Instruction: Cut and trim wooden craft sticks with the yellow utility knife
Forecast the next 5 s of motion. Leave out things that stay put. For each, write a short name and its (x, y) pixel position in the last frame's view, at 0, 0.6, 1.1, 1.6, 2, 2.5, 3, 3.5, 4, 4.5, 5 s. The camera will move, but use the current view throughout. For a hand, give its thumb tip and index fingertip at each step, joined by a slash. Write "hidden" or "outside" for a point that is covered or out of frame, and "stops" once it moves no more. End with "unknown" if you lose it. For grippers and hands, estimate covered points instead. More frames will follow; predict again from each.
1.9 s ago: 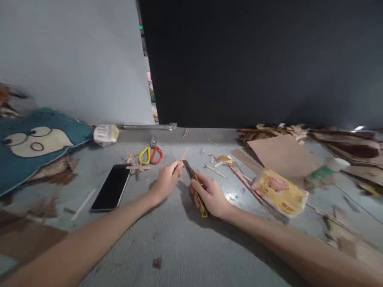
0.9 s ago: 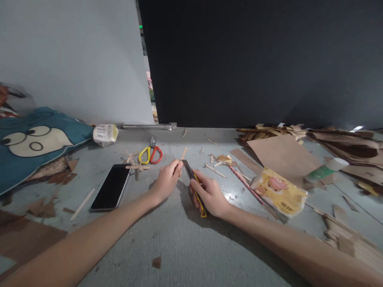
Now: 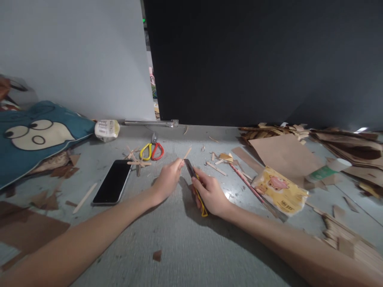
yellow utility knife: (197, 188) (196, 188) (195, 188) (208, 165) (228, 169) (224, 171) (219, 178) (217, 177) (223, 176) (223, 178) (221, 180)
wooden craft stick: (186, 155) (183, 156) (176, 152) (188, 164) (190, 182) (189, 177) (189, 173) (188, 171) (189, 175) stops
left hand: (184, 163)/(181, 172) (184, 162)/(182, 171) (178, 158)/(177, 168) (182, 162)/(181, 169) (187, 172)/(185, 180) (196, 186)/(194, 183) (190, 179)/(189, 168) (188, 180)/(189, 167) (192, 182)/(192, 175) (195, 184)/(195, 174) (195, 186)/(195, 175)
right hand: (189, 178)/(190, 183) (188, 177)/(186, 180) (189, 178)/(184, 179) (212, 161)/(206, 153) (210, 158)/(205, 161) (201, 163)/(203, 165) (200, 164)/(196, 163) (197, 167)/(192, 169) (197, 167)/(195, 173) (195, 171)/(200, 176) (196, 171)/(203, 178)

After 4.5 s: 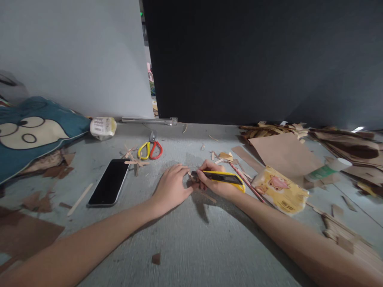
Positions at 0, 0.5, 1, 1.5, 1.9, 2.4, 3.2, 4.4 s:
yellow utility knife: (223, 178) (221, 180) (222, 179) (220, 183) (218, 188) (214, 171) hidden (209, 162)
right hand: (195, 171)/(200, 176) (195, 171)/(203, 178) (196, 170)/(203, 179) (195, 172)/(202, 181) (195, 176)/(202, 184) (194, 169)/(202, 175) unknown

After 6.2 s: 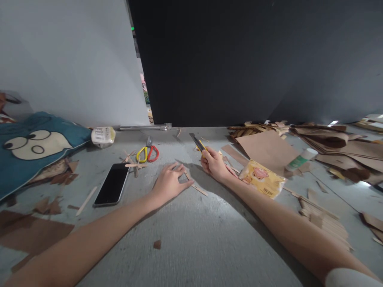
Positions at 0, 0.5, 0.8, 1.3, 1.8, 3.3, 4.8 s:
yellow utility knife: (202, 149) (200, 150) (201, 152) (206, 164) (205, 168) (203, 172) (206, 164)
right hand: (199, 150)/(202, 154) (198, 154)/(198, 148) (191, 165)/(198, 149) (192, 161)/(192, 159) (191, 164)/(188, 169) (188, 167)/(189, 173) (192, 163)/(191, 168)

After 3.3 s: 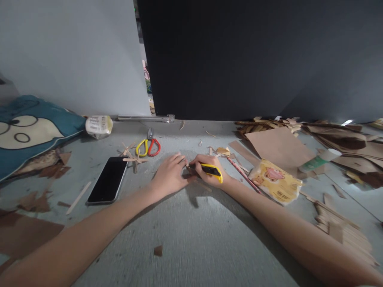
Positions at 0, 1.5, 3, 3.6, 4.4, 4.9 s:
yellow utility knife: (209, 170) (213, 161) (213, 169) (209, 176) (218, 163) (216, 162)
left hand: (194, 177)/(191, 165) (194, 180)/(189, 166) (194, 178)/(189, 166) (194, 178)/(188, 165) (179, 161)/(182, 153) (178, 162)/(181, 155)
right hand: (192, 164)/(193, 170) (197, 160)/(195, 164) (196, 164)/(198, 170) (192, 171)/(201, 174) (200, 157)/(203, 167) (198, 158)/(205, 168)

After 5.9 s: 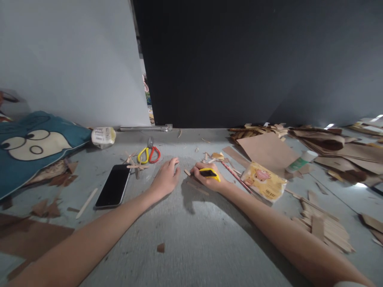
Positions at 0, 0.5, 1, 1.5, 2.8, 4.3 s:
yellow utility knife: (207, 173) (207, 173) (208, 174) (208, 170) (212, 164) (204, 164)
wooden craft stick: (188, 173) (187, 173) (186, 173) (185, 173) (188, 182) (176, 153)
left hand: (178, 167)/(180, 161) (178, 168)/(180, 161) (178, 168)/(182, 164) (184, 171)/(184, 170) (185, 173)/(186, 170) (175, 160)/(177, 166)
right hand: (191, 169)/(195, 177) (191, 169)/(195, 177) (190, 170)/(194, 177) (191, 167)/(191, 173) (196, 162)/(196, 166) (193, 163)/(194, 160)

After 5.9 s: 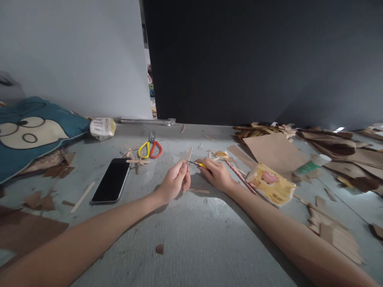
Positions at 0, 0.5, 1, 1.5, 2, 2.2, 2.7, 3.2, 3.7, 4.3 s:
yellow utility knife: (203, 166) (203, 165) (203, 165) (204, 165) (202, 164) (200, 163) (195, 169) (194, 171) (196, 175) (195, 176)
wooden craft stick: (190, 157) (189, 157) (188, 158) (190, 156) (185, 153) (184, 153) (183, 152) (185, 153) stops
left hand: (189, 163)/(187, 174) (189, 161)/(185, 173) (190, 161)/(185, 173) (190, 161)/(186, 173) (187, 162)/(187, 168) (185, 161)/(187, 165) (183, 161)/(183, 168) (183, 165)/(184, 169) (182, 171)/(183, 172) (181, 171)/(184, 171)
right hand: (199, 167)/(192, 166) (199, 167)/(194, 167) (197, 167)/(205, 175) (200, 163)/(198, 172) (197, 165)/(202, 172) (195, 165)/(201, 172) (189, 171)/(194, 180) (187, 172)/(191, 179) (187, 170)/(187, 176) (186, 170)/(186, 175)

